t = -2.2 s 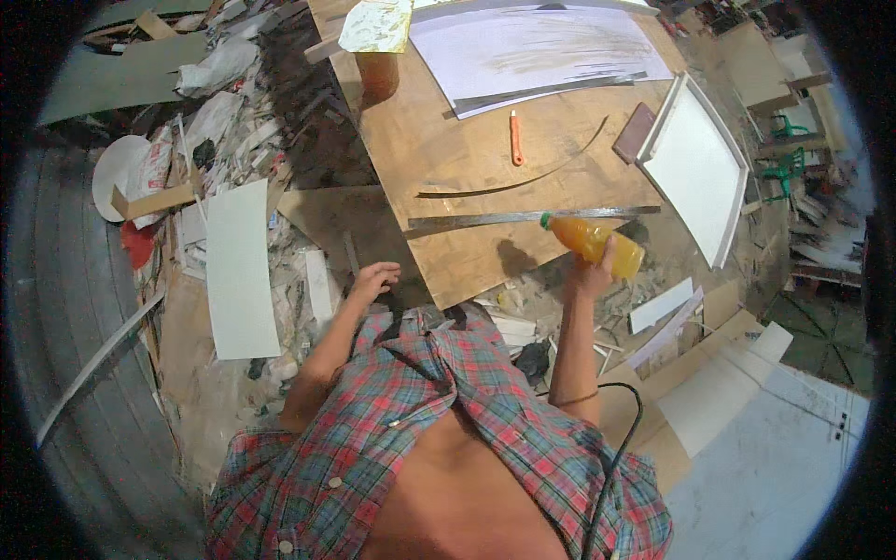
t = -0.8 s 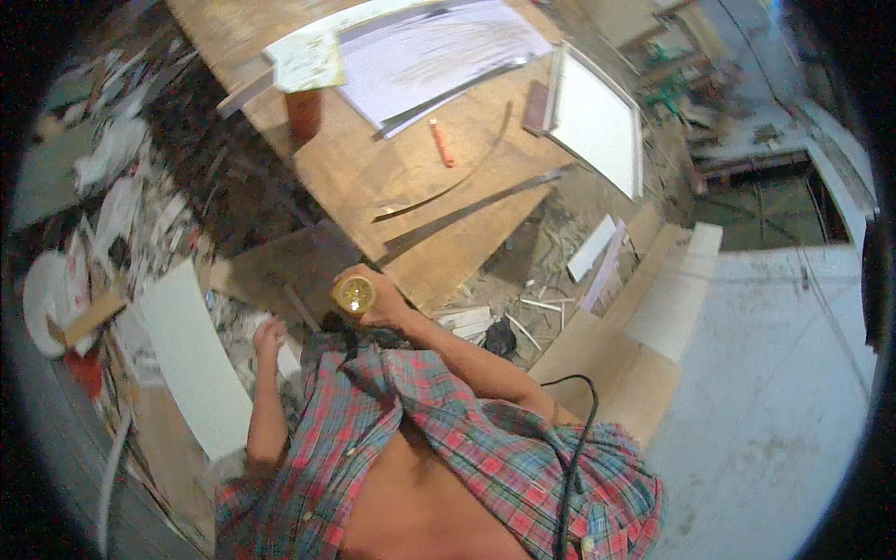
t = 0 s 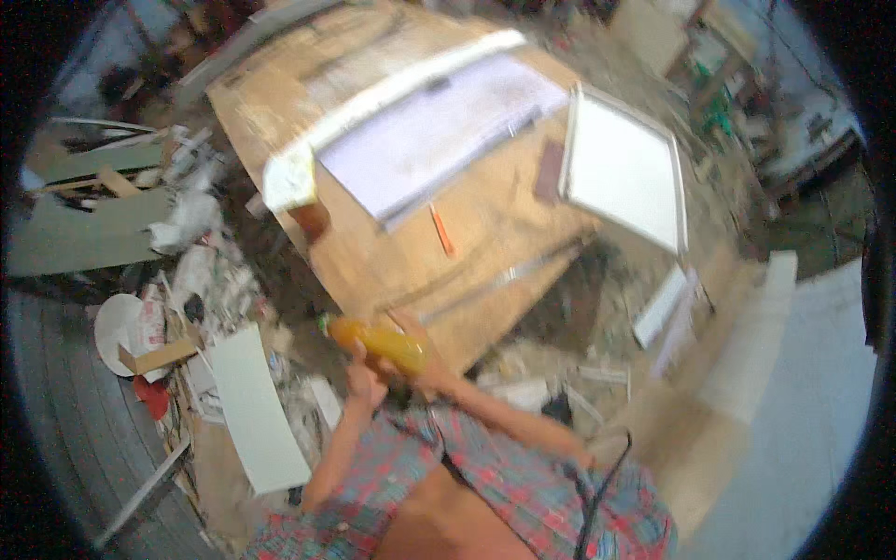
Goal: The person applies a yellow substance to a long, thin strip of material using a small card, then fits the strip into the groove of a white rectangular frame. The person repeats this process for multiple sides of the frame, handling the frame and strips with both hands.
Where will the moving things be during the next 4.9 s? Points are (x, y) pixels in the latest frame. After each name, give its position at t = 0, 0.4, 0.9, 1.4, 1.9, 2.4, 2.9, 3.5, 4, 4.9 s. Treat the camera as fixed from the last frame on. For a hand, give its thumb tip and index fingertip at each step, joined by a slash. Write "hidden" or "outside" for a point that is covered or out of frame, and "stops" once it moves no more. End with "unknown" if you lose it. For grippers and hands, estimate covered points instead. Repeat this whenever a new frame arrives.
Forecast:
yellow liquid bottle with green cap: (375, 344) (338, 262) (354, 259) stops
left hand: (358, 345)/(374, 331) (355, 261)/(338, 252) (358, 282)/(347, 267) (386, 355)/(376, 324) (386, 342)/(378, 331) (403, 334)/(394, 310) (404, 351)/(391, 334) (383, 315)/(377, 302) (439, 309)/(437, 296) (355, 330)/(351, 324)
right hand: (381, 357)/(385, 322) (508, 340)/(513, 323) (511, 421)/(520, 416) (442, 378)/(450, 366) (420, 352)/(421, 345) (482, 343)/(482, 329) (560, 346)/(561, 334) (546, 422)/(547, 422) (551, 404)/(550, 421) (554, 385)/(549, 409)

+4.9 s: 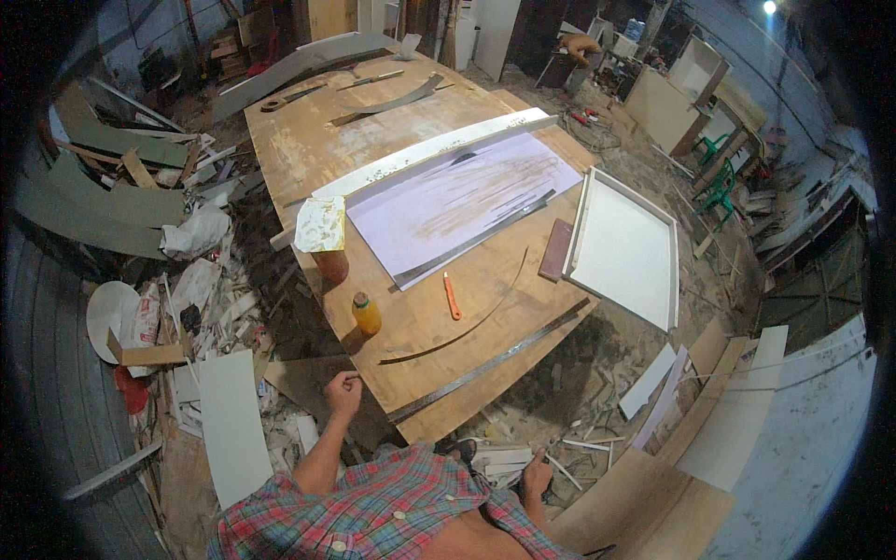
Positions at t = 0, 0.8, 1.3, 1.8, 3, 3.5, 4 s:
wide gray laminate strip: (392, 102) (392, 102) (392, 102) (392, 102) (392, 102) (393, 98) (330, 125)
left hand: (357, 378)/(353, 372) (334, 506)/(333, 510) (268, 435)/(268, 435) (209, 449)/(212, 449) (308, 137)/(311, 144) (359, 118)/(362, 122) (269, 144)/(276, 147)
right hand: (537, 451)/(531, 473) (552, 424)/(552, 426) (327, 353)/(333, 342) (264, 336)/(274, 326) (279, 224)/(290, 226) (251, 219)/(261, 224) (296, 150)/(309, 160)

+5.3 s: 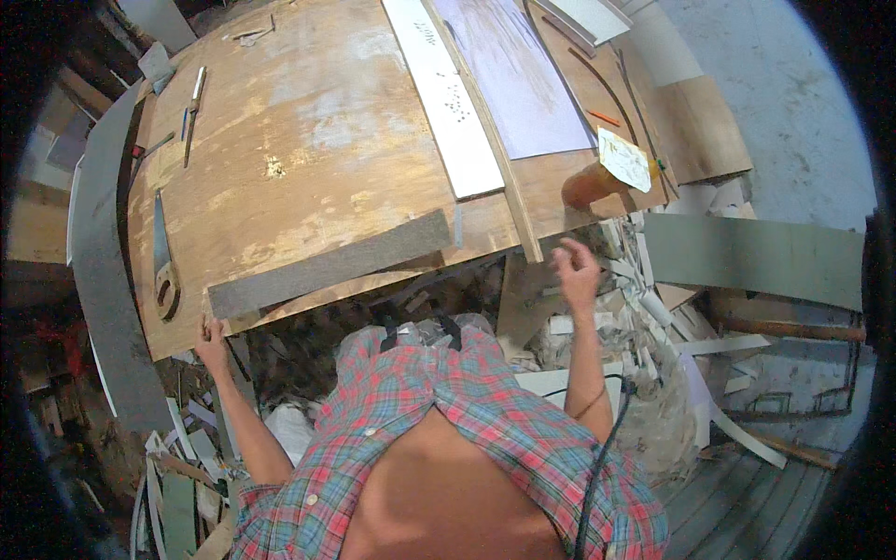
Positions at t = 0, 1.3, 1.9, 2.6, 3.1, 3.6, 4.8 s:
amber glue jar: (591, 186) (611, 187) (551, 217) (353, 374) (281, 395) (295, 375) (180, 348)
white glue-stained spreader card: (623, 160) (662, 154) (681, 154) (417, 280) (322, 319) (328, 297) (234, 280)
left hand: (213, 318)/(202, 310) (594, 197)/(594, 169) (555, 229)/(537, 201) (358, 407)/(324, 367) (281, 431)/(259, 392) (297, 420)/(270, 384) (226, 338)/(189, 314)
right hand: (559, 253)/(563, 242) (684, 157)/(682, 164) (711, 166)/(695, 151) (436, 253)/(421, 258) (327, 285)/(318, 294) (331, 261)/(324, 273) (207, 242)/(225, 249)

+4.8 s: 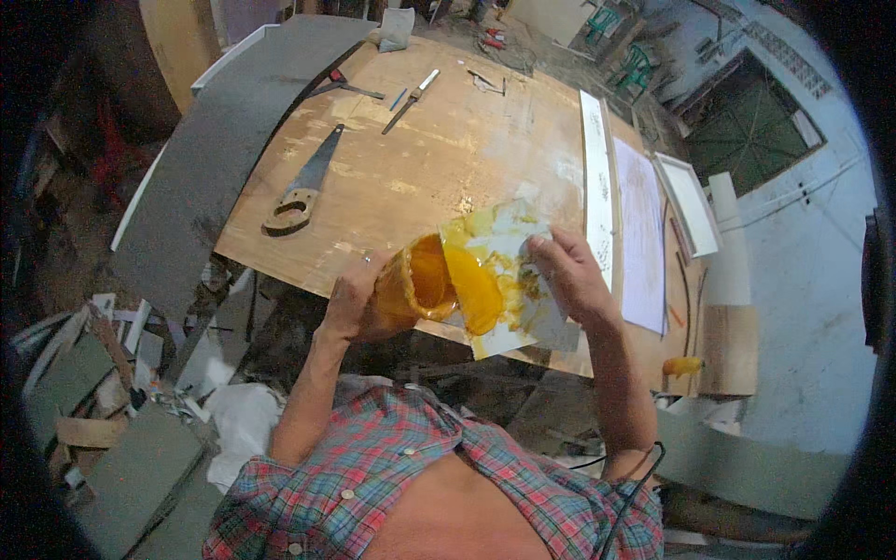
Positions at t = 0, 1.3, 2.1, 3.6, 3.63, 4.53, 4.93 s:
wide gray laminate strip: (469, 312) (469, 312) (446, 320) (450, 329) stops
amber glue jar: (413, 284) (355, 185) stops
white glue-stained spreader card: (504, 277) (549, 328) (499, 329) (518, 348) (518, 348) (540, 351) (541, 354)
left hand: (414, 309)/(398, 261) (366, 219)/(362, 207) (350, 282)/(342, 263) (452, 344)/(458, 319) stops
right hand: (533, 239)/(523, 253) (569, 307)/(558, 314) (509, 322)/(514, 322) (545, 356)/(532, 339) (546, 358)/(532, 339) (541, 374)/(535, 353) (541, 380)/(535, 359)

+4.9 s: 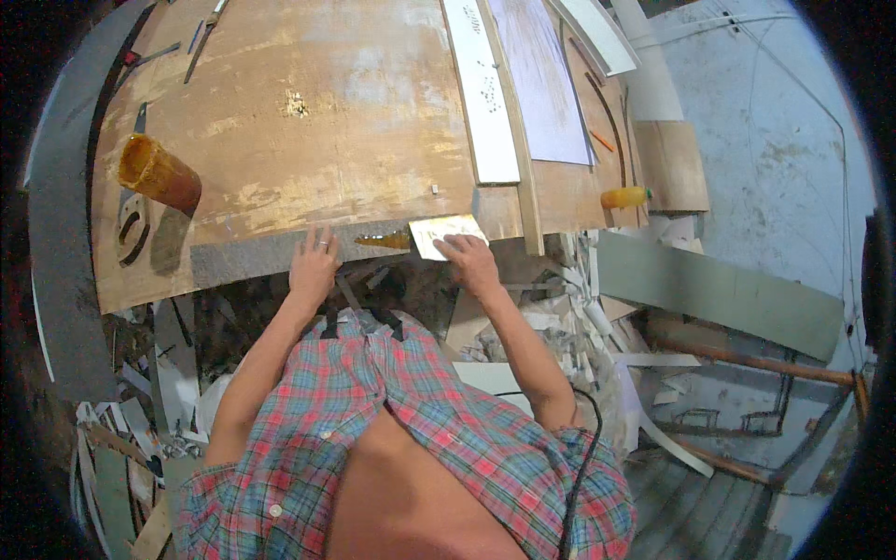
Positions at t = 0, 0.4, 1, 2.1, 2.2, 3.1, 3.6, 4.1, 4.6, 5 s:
wide gray laminate strip: (344, 242) (344, 241) (344, 240) (343, 241) (346, 244) (338, 246) (328, 245) (312, 248) (313, 240) (327, 248)
white glue-stained spreader card: (445, 235) (453, 237) (444, 236) (390, 252) (390, 257) (384, 297) (335, 267) (339, 245) (331, 248) (329, 303)
left hand: (337, 264)/(333, 237) (336, 265)/(332, 237) (333, 263)/(331, 235) (336, 263)/(335, 236) (336, 262)/(335, 235) (285, 272)/(285, 251) (286, 275)/(285, 254) (287, 273)/(285, 253) (246, 277)/(246, 249) (242, 280)/(243, 258)
right hand: (457, 263)/(439, 244) (462, 265)/(445, 242) (460, 258)/(443, 242) (402, 277)/(382, 258) (404, 277)/(384, 259) (420, 309)/(395, 292) (347, 288)/(326, 272) (353, 272)/(332, 255) (352, 268)/(332, 249) (364, 311)/(337, 296)

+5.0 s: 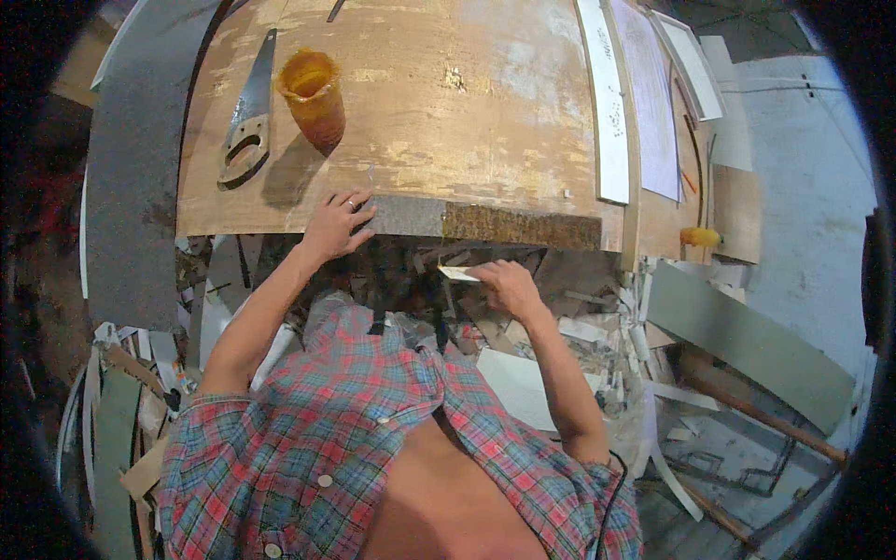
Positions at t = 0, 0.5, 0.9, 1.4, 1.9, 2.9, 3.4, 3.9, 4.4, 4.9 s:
wide gray laminate strip: (462, 221) (460, 220) (474, 222) (461, 223) (452, 225) (445, 226) (451, 225) (446, 224) (439, 225) (446, 227)
white glue-stained spreader card: (461, 273) (424, 240) (428, 215) (404, 235) (391, 226) (364, 236) (358, 229) (355, 199) (298, 37) (337, 74)
left hand: (368, 232)/(373, 211) (362, 229)/(374, 208) (363, 228)/(372, 206) (351, 223)/(361, 203) (331, 217)/(335, 204) (333, 209)/(337, 205) (340, 202)/(344, 196) (336, 203)/(339, 199) (332, 201)/(329, 195) (328, 201)/(333, 192)
right hand: (492, 287)/(472, 269) (438, 262)/(415, 239) (442, 242)/(424, 222) (430, 268)/(411, 242) (412, 252)/(387, 229) (380, 258)/(356, 238) (371, 253)/(352, 235) (396, 215)/(382, 193) (342, 46)/(327, 28) (364, 92)/(346, 76)

